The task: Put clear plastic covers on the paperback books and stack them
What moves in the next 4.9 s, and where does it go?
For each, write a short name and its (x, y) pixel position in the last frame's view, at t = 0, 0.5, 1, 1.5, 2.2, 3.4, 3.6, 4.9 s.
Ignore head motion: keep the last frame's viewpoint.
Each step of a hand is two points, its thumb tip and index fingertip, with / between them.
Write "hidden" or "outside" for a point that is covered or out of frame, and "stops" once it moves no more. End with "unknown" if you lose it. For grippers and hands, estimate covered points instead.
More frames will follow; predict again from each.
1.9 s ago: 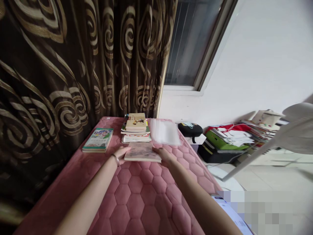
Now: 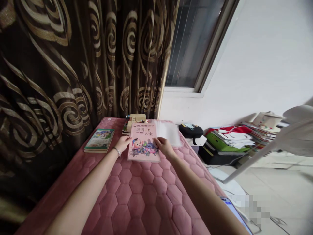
pink illustrated paperback: (144, 142) (131, 158) (103, 134) (102, 139) stops
clear plastic book cover: hidden hidden hidden hidden hidden hidden (167, 131) (156, 173)
left hand: (135, 138)/(133, 141) (122, 156)/(121, 157) (94, 138)/(91, 135) (91, 142)/(91, 140) (89, 144)/(91, 142) (132, 164)/(133, 160) stops
right hand: (154, 138)/(157, 145) (141, 154)/(141, 159) (114, 133)/(112, 137) unknown

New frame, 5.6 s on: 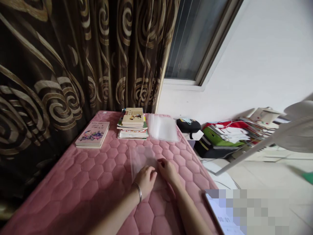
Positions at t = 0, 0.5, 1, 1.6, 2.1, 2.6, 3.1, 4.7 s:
clear plastic book cover: (146, 167) (144, 169) (141, 167) (140, 171) (143, 170) (140, 168) (135, 175) (139, 174)
tan illustrated paperback: (133, 116) (133, 116) (133, 116) (133, 116) (133, 116) (133, 116) (133, 116) (146, 140)
left hand: (154, 171)/(156, 171) (145, 164)/(146, 167) (118, 156)/(117, 160) (118, 164)/(119, 158) (134, 177)/(137, 164) (135, 177)/(137, 163) stops
right hand: (160, 162)/(156, 160) (153, 162)/(151, 164) (165, 158)/(164, 159) (165, 162)/(164, 161) (163, 163)/(160, 160) (159, 153)/(157, 152) (137, 124)/(134, 118) (154, 143)/(152, 143)

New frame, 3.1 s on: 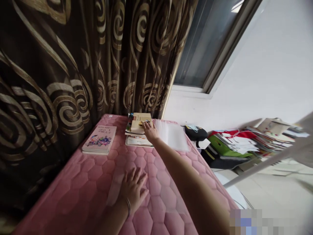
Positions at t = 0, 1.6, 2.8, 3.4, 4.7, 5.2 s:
clear plastic book cover: (145, 188) (150, 187) (147, 182) (147, 184) (147, 182) (146, 182)
tan illustrated paperback: (142, 121) (159, 149) (167, 180) stops
left hand: (146, 190)/(148, 174) (147, 189)/(147, 174) (153, 215)/(151, 188) (155, 213)/(151, 192) (152, 213)/(153, 189) (152, 213)/(152, 189)
right hand: (146, 130)/(143, 124) (169, 153)/(165, 153) (176, 175)/(177, 182) (177, 176)/(176, 183) (176, 175)/(176, 182) (176, 175)/(175, 175)

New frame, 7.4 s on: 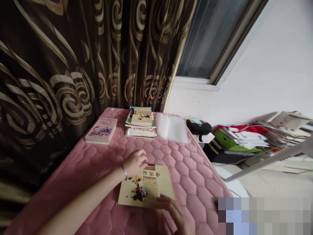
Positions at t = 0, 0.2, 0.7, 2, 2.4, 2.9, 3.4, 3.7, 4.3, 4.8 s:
clear plastic book cover: (145, 160) (145, 160) (145, 160) hidden (147, 146) (146, 144) (146, 144) (146, 143) stops
tan illustrated paperback: (146, 185) (145, 184) (147, 184) (147, 175) stops
left hand: (146, 163)/(147, 163) (140, 208)/(146, 178) (129, 207)/(142, 180) unknown
right hand: (158, 215)/(154, 208) (159, 210)/(155, 189) (161, 207)/(152, 200) (138, 166)/(135, 155) (137, 167)/(134, 157) (139, 164)/(135, 157) (160, 153)/(165, 147) (160, 153)/(165, 146) (163, 150)/(164, 149) (163, 152)/(165, 152)

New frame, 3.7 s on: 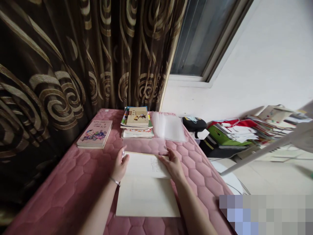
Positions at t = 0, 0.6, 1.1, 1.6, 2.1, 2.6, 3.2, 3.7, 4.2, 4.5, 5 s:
right hand: (159, 155)/(163, 147) (162, 153)/(163, 150) (162, 154)/(164, 154) (162, 155)/(164, 156) (164, 156)/(163, 161) (162, 157)/(162, 160) (163, 157)/(163, 157) (163, 157)/(165, 158) (163, 156)/(165, 158) (162, 157)/(162, 159) (162, 157)/(162, 159)

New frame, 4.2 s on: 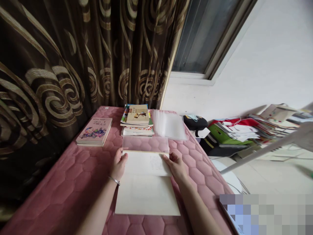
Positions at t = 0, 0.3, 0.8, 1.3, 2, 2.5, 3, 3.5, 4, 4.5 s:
left hand: (128, 153)/(128, 150) (129, 152)/(127, 150) (128, 153)/(127, 150) (128, 152)/(127, 149) (128, 152)/(126, 150) (127, 152)/(126, 150) (128, 152)/(127, 151) (128, 152)/(127, 153) (128, 153)/(128, 154) (128, 152)/(126, 158)
right hand: (163, 155)/(165, 156) (162, 155)/(162, 157) (163, 155)/(163, 157) (163, 154)/(164, 155) (164, 154)/(171, 160) (163, 154)/(169, 163) (165, 155)/(164, 160) (166, 155)/(166, 162) stops

